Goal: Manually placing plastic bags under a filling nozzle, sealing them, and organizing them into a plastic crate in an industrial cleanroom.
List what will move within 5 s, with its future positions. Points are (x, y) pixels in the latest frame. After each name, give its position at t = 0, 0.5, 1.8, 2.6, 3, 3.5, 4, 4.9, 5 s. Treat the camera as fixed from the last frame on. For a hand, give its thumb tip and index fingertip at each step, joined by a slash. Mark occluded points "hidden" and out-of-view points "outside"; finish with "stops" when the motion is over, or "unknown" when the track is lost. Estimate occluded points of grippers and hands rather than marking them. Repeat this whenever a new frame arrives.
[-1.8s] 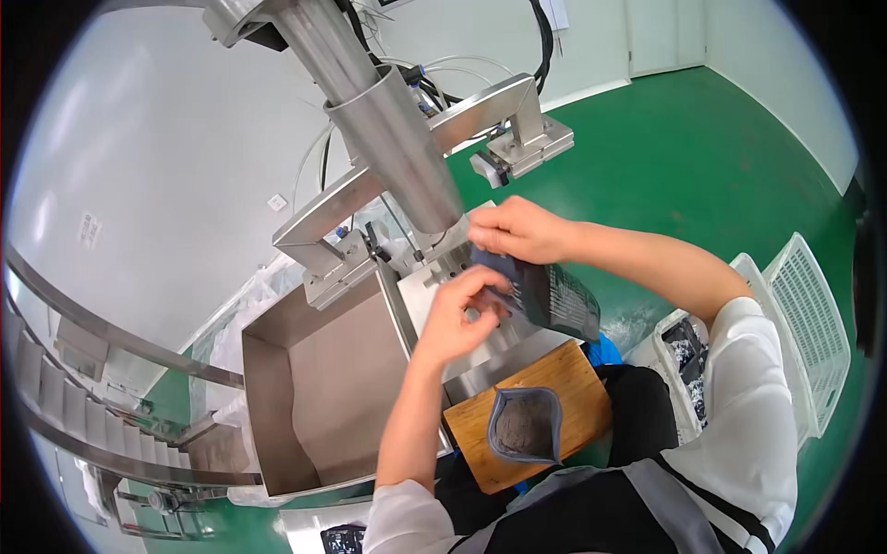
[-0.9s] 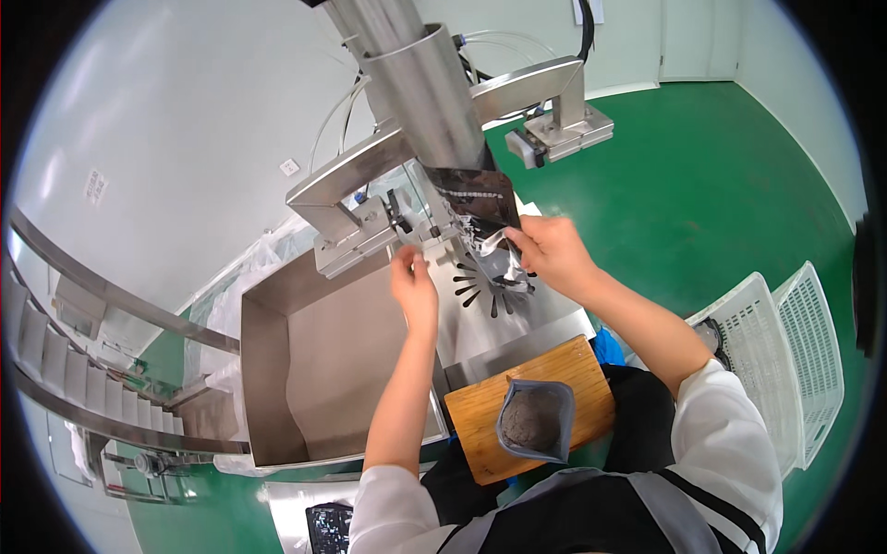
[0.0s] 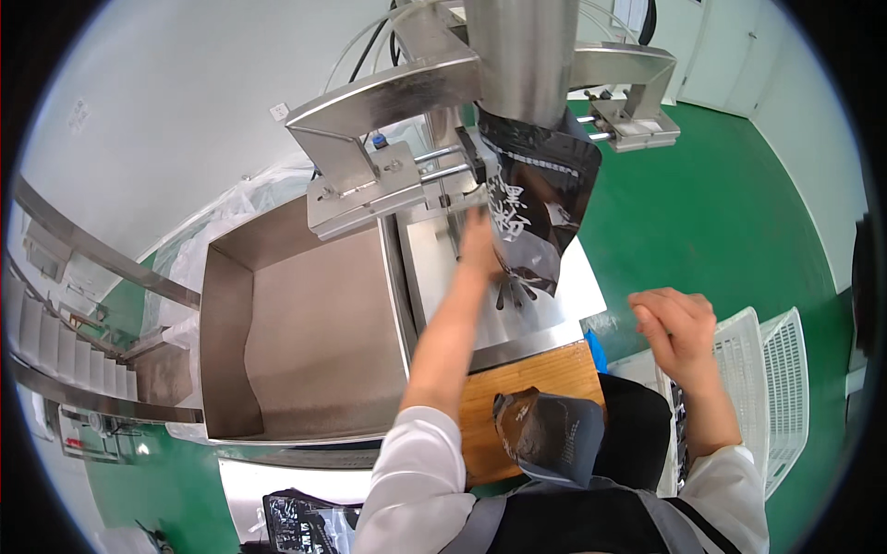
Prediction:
black printed plastic pouch: (549, 434) (549, 434) (542, 423) (554, 429) (550, 439) (561, 430) (541, 434) (582, 469) (622, 471)
left hand: (517, 235)/(512, 213) (305, 333)/(289, 314) (500, 434)/(501, 427) (475, 408)/(501, 410) (545, 375)/(544, 373) (497, 463)/(492, 465) (480, 441)/(475, 435) (511, 469)/(497, 466) (540, 466)/(530, 464)
right hand: (639, 307)/(639, 302) (640, 335)/(630, 306) (568, 411)/(550, 394) (570, 357)/(564, 374) (558, 362)/(555, 378) (563, 347)/(566, 365) (481, 438)/(480, 415) (609, 437)/(612, 418) (650, 430)/(655, 417)

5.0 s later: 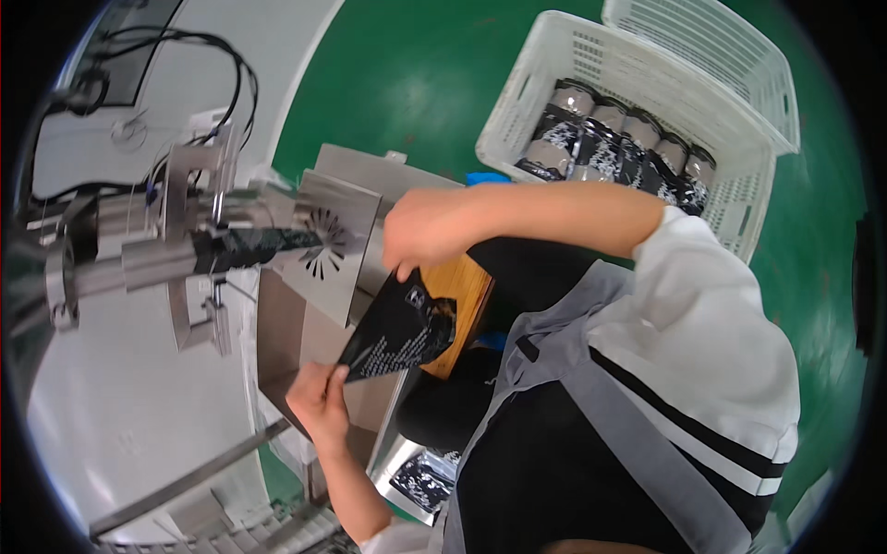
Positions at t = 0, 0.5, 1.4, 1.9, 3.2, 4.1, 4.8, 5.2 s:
black printed plastic pouch: (399, 330) (299, 276) (632, 127) (648, 201) (594, 182) hidden hidden hidden
black printed plastic pouch: hidden hidden hidden hidden (447, 476) (420, 444) (478, 456) (452, 466)
left hand: (343, 370)/(335, 373) (235, 321)/(229, 303) (539, 183)/(513, 150) (413, 263)/(396, 241) (499, 446)/(476, 447) (411, 487)/(404, 488) (457, 476)/(463, 475) (421, 490)/(422, 490)
right hand: (406, 279)/(411, 262) (425, 243)/(371, 196) (638, 137)/(625, 138) (653, 216)/(679, 207) (532, 134)/(530, 135) (401, 481)/(374, 485) (457, 467)/(440, 451) (435, 499)/(411, 496)

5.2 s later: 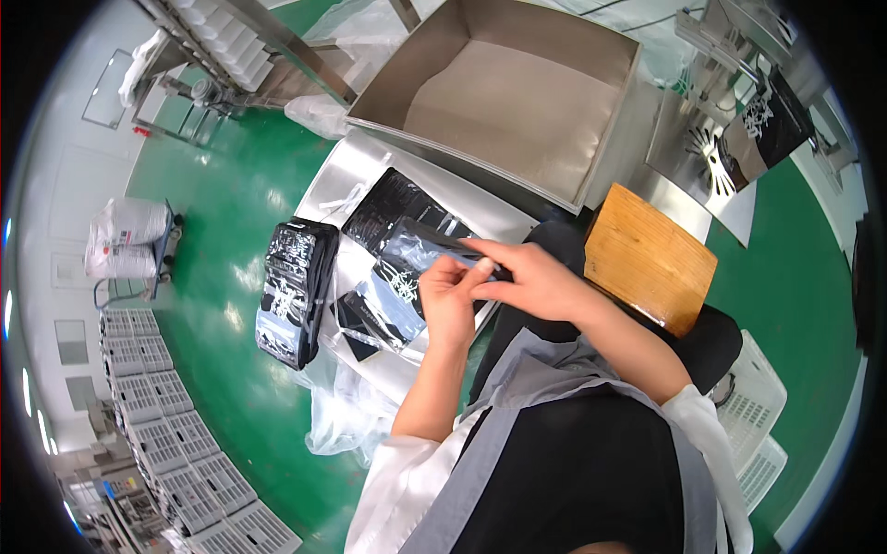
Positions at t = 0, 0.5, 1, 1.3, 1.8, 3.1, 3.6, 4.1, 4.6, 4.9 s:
black printed plastic pouch: (765, 127) (765, 127) (765, 127) (765, 127) (765, 127) (765, 127) (765, 127) (760, 129) (715, 248) (695, 256)
black printed plastic pouch: (432, 251) (553, 165) (601, 192) (690, 203) (701, 270) (714, 283) (704, 316) (698, 241) (676, 396) (664, 393)
left hand: (486, 259)/(482, 260) (647, 259)/(627, 271) (690, 272)/(678, 271) (715, 277)/(716, 268) (719, 397)/(729, 391) (699, 177)/(691, 190) (677, 78)/(670, 82) (725, 184)/(717, 152) (671, 293)/(665, 234) (633, 270)/(640, 241)
right hand: (480, 288)/(468, 241) (647, 262)/(637, 229) (702, 256)/(725, 222) (714, 302)/(718, 303) (702, 264)/(727, 232) (787, 349)/(792, 350) (774, 244)/(777, 232) (753, 141)/(759, 156) (703, 303)/(709, 311) (685, 313)/(686, 310)

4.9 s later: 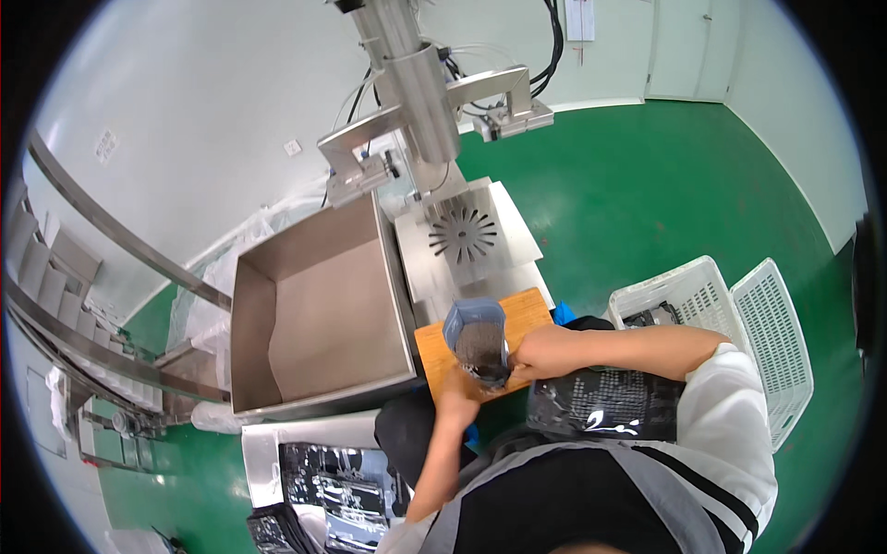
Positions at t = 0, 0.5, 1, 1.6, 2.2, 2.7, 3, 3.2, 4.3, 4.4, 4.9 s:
black printed plastic pouch: (603, 403) (606, 324) (557, 282) (480, 201) (450, 188) (454, 183) (448, 178) stops
left hand: (472, 380)/(456, 359) (450, 142)/(420, 132) (412, 188)/(416, 183) (423, 181)/(426, 182) (397, 220)/(391, 206) (479, 256)/(481, 246) (462, 241)/(463, 227) (349, 289)/(343, 283) (478, 379)/(458, 362) (466, 376)/(456, 367) (442, 355)/(448, 350)
right hand: (514, 379)/(519, 372) (545, 274)/(558, 272) (501, 227)/(503, 228) (465, 171)/(467, 156) (466, 186)/(482, 197) (476, 184)/(483, 189) (524, 208)/(523, 205) (538, 228)/(535, 226) (511, 271)/(495, 258) (507, 303)/(489, 281) (494, 308)/(491, 313)

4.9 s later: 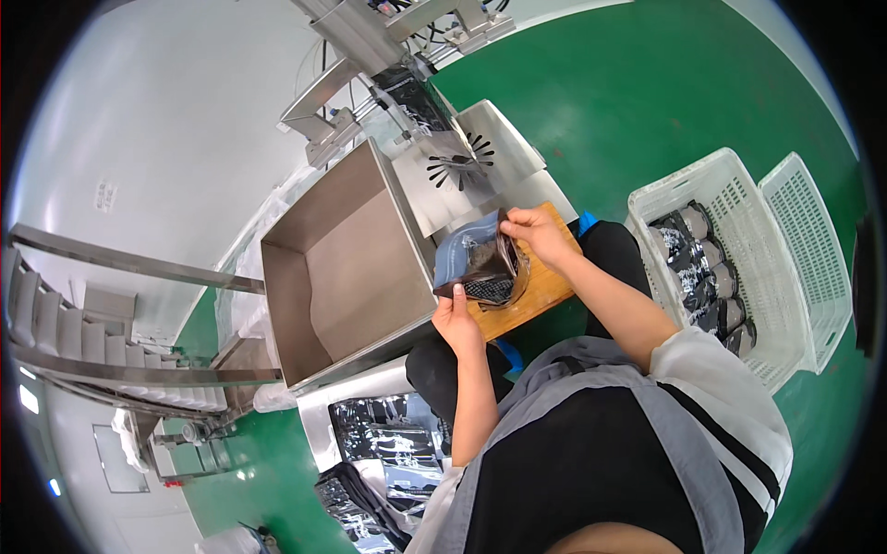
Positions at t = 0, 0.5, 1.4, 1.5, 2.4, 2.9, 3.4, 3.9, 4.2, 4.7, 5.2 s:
black printed plastic pouch: (478, 260) (497, 264) (499, 265) (498, 264) (484, 289) (465, 288) (607, 211) (683, 277) (688, 279) (691, 226) (691, 226)
left hand: (457, 284)/(463, 278) (453, 287)/(465, 283) (479, 285)/(481, 292) (472, 299)/(473, 306) (442, 293)/(434, 298) (413, 280)/(404, 292) (641, 221)/(627, 209) (652, 261)/(668, 262) (649, 233)/(669, 214) (546, 205)/(553, 190) (384, 320)/(378, 309)
right hand: (502, 227)/(501, 233) (504, 207)/(508, 224) (498, 210)/(502, 225) (500, 210)/(504, 225) (483, 276)/(493, 268) (599, 204)/(595, 209) (668, 231)/(617, 224) (721, 263)/(705, 252) (726, 271)/(713, 265) (709, 329)/(709, 336) (734, 322)/(742, 321)

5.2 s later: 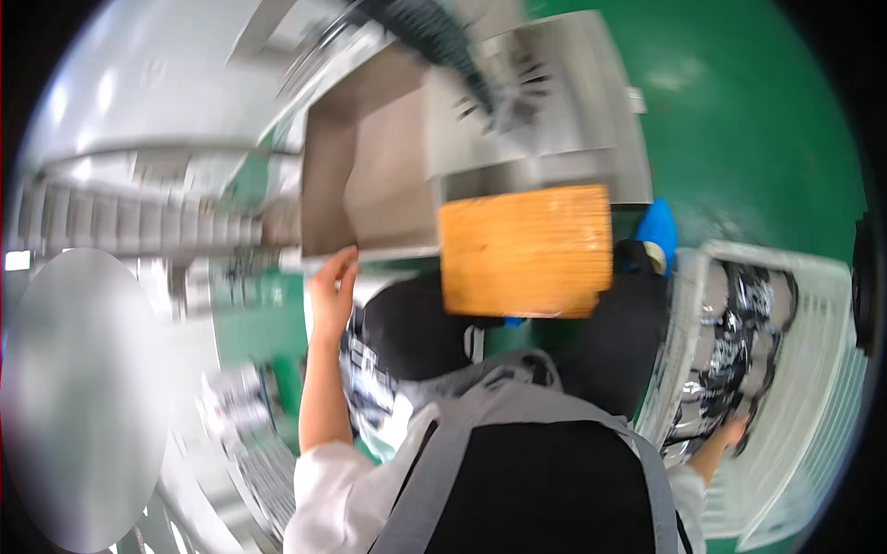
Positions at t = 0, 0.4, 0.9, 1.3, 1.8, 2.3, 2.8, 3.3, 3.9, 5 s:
black printed plastic pouch: (367, 388) (362, 384) (367, 380) (282, 305) (400, 273) (425, 234) (418, 217) (539, 238) (500, 303) (527, 246)
left hand: (353, 267)/(352, 252) (411, 374)/(384, 366) (376, 336)/(376, 348) (323, 307)/(329, 315) (432, 291)/(435, 287) (454, 254)/(449, 262) (446, 246)/(434, 259) (551, 386)/(547, 384) (416, 201)/(410, 207) (451, 186)/(458, 205)
right hand: (737, 410)/(744, 414) (774, 339)/(772, 334) (744, 235)/(742, 216) (349, 340)/(305, 308) (421, 315)/(382, 260) (456, 264)/(459, 245) (463, 286)/(439, 286) (492, 195)/(514, 162) (467, 300)/(467, 187) (596, 338)/(570, 320)

